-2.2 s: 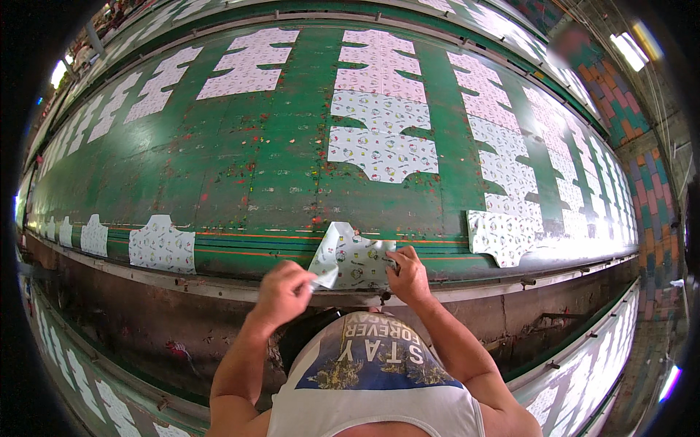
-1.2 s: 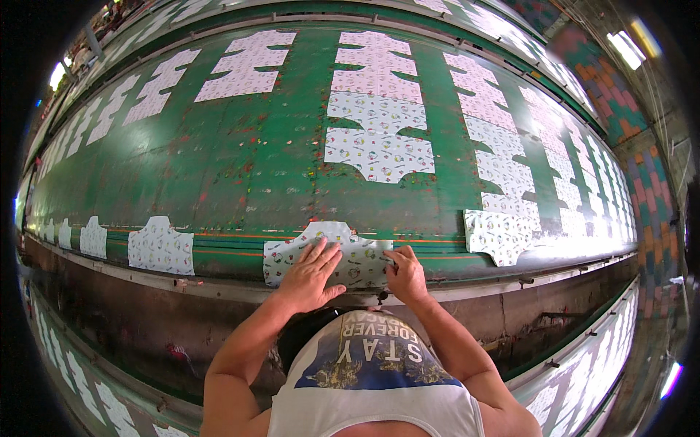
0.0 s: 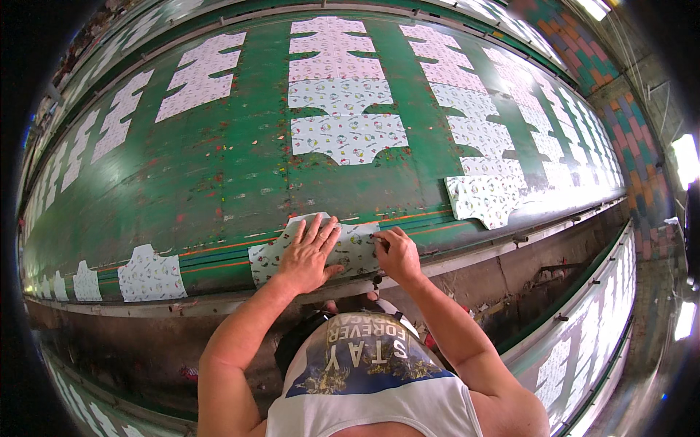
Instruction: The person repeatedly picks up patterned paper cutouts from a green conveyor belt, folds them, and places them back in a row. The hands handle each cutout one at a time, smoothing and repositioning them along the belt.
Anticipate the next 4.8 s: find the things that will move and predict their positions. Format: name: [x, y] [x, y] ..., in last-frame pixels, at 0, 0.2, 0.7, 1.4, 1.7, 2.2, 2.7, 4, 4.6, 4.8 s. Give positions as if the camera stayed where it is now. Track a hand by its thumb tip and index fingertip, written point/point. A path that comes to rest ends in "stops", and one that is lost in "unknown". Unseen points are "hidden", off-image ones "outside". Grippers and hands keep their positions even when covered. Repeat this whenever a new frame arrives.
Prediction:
light blue patterned cutout: [340, 95] [340, 95] [340, 95] [340, 95] [338, 95] [313, 136] [356, 142] [347, 154] [507, 214] [498, 200]
light blue patterned cutout: [349, 137] [349, 137] [349, 137] [349, 137] [349, 137] [349, 137] [349, 137] [344, 156] [490, 220] [482, 205]
left hand: [340, 268]/[338, 228] [350, 270]/[353, 230] [328, 193]/[307, 169] [328, 196]/[310, 175] [331, 195]/[311, 174] [308, 167]/[292, 145] [296, 144]/[293, 150] [291, 130]/[297, 121] [455, 214]/[451, 215] [449, 200]/[444, 201]
right hand: [378, 243]/[378, 236] [386, 238]/[387, 226] [421, 187]/[417, 182] [384, 90]/[384, 89] [382, 88]/[382, 87] [356, 186]/[354, 182] [407, 129]/[404, 126] [415, 208]/[408, 197] [530, 205]/[530, 200] [518, 192]/[517, 188]

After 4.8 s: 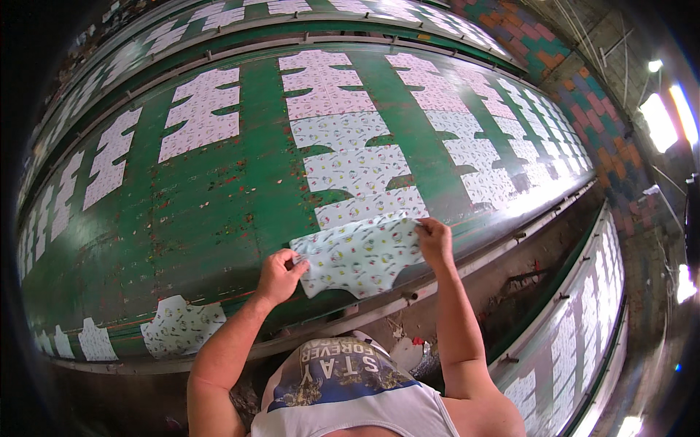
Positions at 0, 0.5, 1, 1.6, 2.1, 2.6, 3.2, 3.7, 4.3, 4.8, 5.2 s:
light blue patterned cutout: [359, 257] [345, 261] [346, 257] hidden hidden hidden hidden hidden hidden hidden hidden
stack of light blue patterned cutouts: [355, 239] [355, 239] [354, 255] [349, 277] [419, 253] [479, 216] stops
light blue patterned cutout: [371, 209] [371, 209] [371, 209] [371, 209] [371, 209] [371, 209] [371, 209] [367, 225] [365, 276] [337, 264] [345, 218]
left hand: [305, 263]/[301, 265] [287, 257]/[282, 248] [292, 253]/[283, 242] [290, 250]/[296, 242] [360, 239]/[358, 234] [446, 206]/[442, 204] [389, 267]/[385, 252] [368, 270]/[358, 259] [348, 265]/[338, 249] [266, 271]/[264, 262] [284, 236]/[281, 228]
right hand: [416, 228]/[417, 221] [394, 229]/[395, 220] [391, 226]/[390, 215] [394, 306]/[392, 293] [462, 228]/[459, 226] [510, 197]/[510, 191] [413, 198]/[411, 192] [404, 216]/[402, 216] [422, 272]/[368, 281] [393, 245]/[382, 237] [404, 200]/[396, 184]

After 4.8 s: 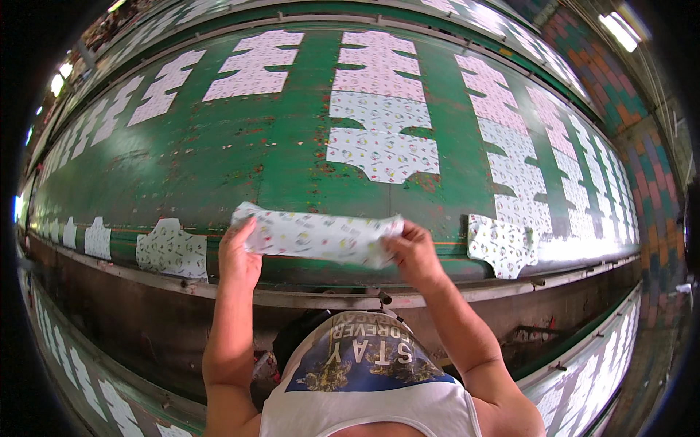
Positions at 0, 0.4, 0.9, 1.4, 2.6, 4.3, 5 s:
light blue patterned cutout: [317, 235] [341, 192] [331, 252] [331, 259] stops
left hand: [249, 219]/[253, 210] [276, 191]/[277, 183] [273, 261]/[271, 245] [275, 269]/[272, 250] [284, 267]/[283, 257] [268, 269]/[268, 251] [350, 271]/[341, 226]
right hand: [384, 238]/[377, 225] [414, 195]/[413, 177] [391, 265]/[389, 247] [391, 275]/[389, 257] [391, 273]/[387, 257] [391, 268]/[390, 261] [390, 265]/[389, 257]

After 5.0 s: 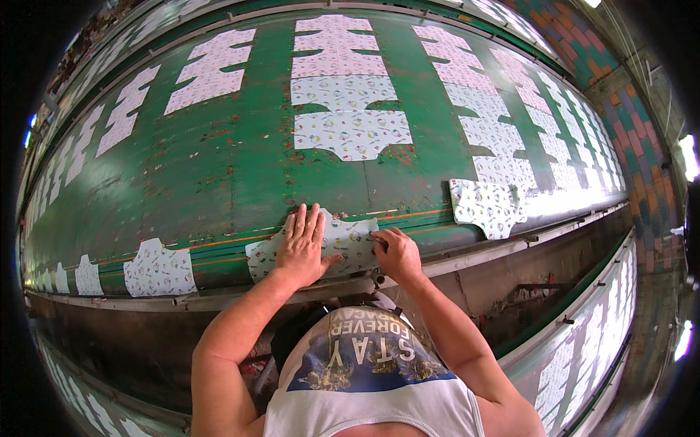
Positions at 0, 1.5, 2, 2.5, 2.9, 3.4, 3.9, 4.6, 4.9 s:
light blue patterned cutout: [314, 248] [328, 243] stops
light blue patterned cutout: [343, 92] [343, 92] [337, 93] [360, 164] [356, 137] [349, 140] [336, 150] [466, 205] [507, 218]
light blue patterned cutout: [352, 132] [352, 132] [352, 132] [352, 132] [352, 132] [349, 141] [338, 148] [461, 207] [499, 221]
left hand: [338, 256]/[320, 213] [336, 218]/[312, 192] [337, 217]/[316, 193] [302, 158]/[302, 145] [295, 134]/[290, 135] [291, 133]/[283, 124] [288, 132]/[295, 126] [391, 186]/[396, 180] [452, 208]/[452, 205]
right hand: [378, 244]/[375, 236] [388, 84]/[388, 84] [373, 90]/[376, 91] [410, 155]/[413, 150] [405, 124]/[403, 122] [398, 122]/[397, 122] [377, 182]/[378, 174] [507, 222]/[508, 216] [535, 209]/[534, 202]

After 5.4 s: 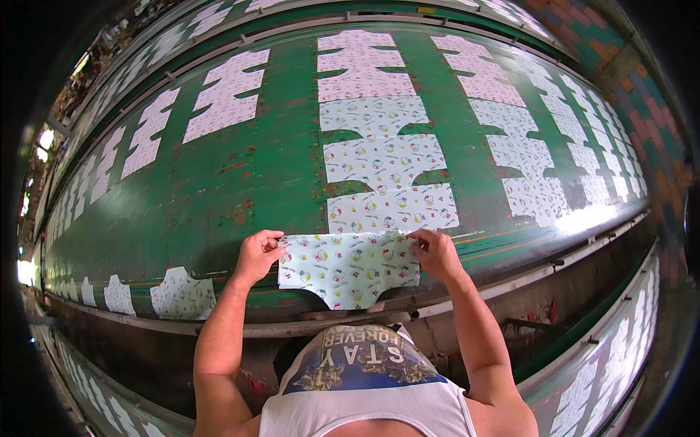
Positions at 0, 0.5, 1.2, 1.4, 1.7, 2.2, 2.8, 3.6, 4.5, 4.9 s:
stack of light blue patterned cutouts: [349, 268] [348, 267] [346, 273] [360, 252] [438, 243] [527, 231] [521, 233] stops
light blue patterned cutout: [392, 210] [392, 210] [392, 210] [392, 210] [392, 210] [392, 210] [392, 210] [448, 262] [402, 273] [342, 211]
left hand: [284, 250]/[283, 235] [294, 253]/[288, 236] [285, 248]/[287, 241] [290, 230]/[283, 224] [398, 238]/[391, 222] [491, 240]/[478, 215] [344, 244]/[345, 225] [446, 265]/[449, 254] [352, 302]/[337, 283] [261, 218]/[256, 206]
right hand: [412, 250]/[412, 238] [395, 256]/[390, 229] [393, 279]/[402, 266] [426, 274]/[429, 260] [497, 244]/[494, 231] [577, 219]/[576, 208] [462, 200]/[461, 195] [483, 234]/[468, 233] [460, 238]/[453, 211] [427, 183]/[420, 165]

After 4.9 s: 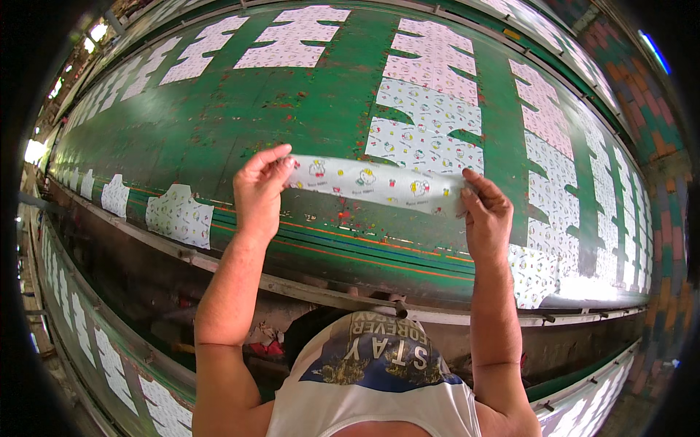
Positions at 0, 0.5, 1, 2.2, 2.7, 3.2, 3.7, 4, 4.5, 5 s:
light blue patterned cutout: [374, 184] [352, 241] [347, 247] [345, 251] stops
left hand: [289, 161]/[289, 147] [289, 240]/[294, 224] [286, 251]/[288, 233] [282, 253]/[285, 235] [281, 253]/[284, 234] [281, 256]/[285, 237] [280, 257]/[282, 238] stops
right hand: [464, 190]/[464, 171] [410, 266]/[413, 245] [407, 272]/[407, 251] [405, 276]/[406, 260] [408, 273]/[408, 261] [413, 277]/[407, 266] [409, 279]/[407, 263] [408, 278]/[406, 264] [408, 272]/[407, 265] [410, 270]/[409, 265]

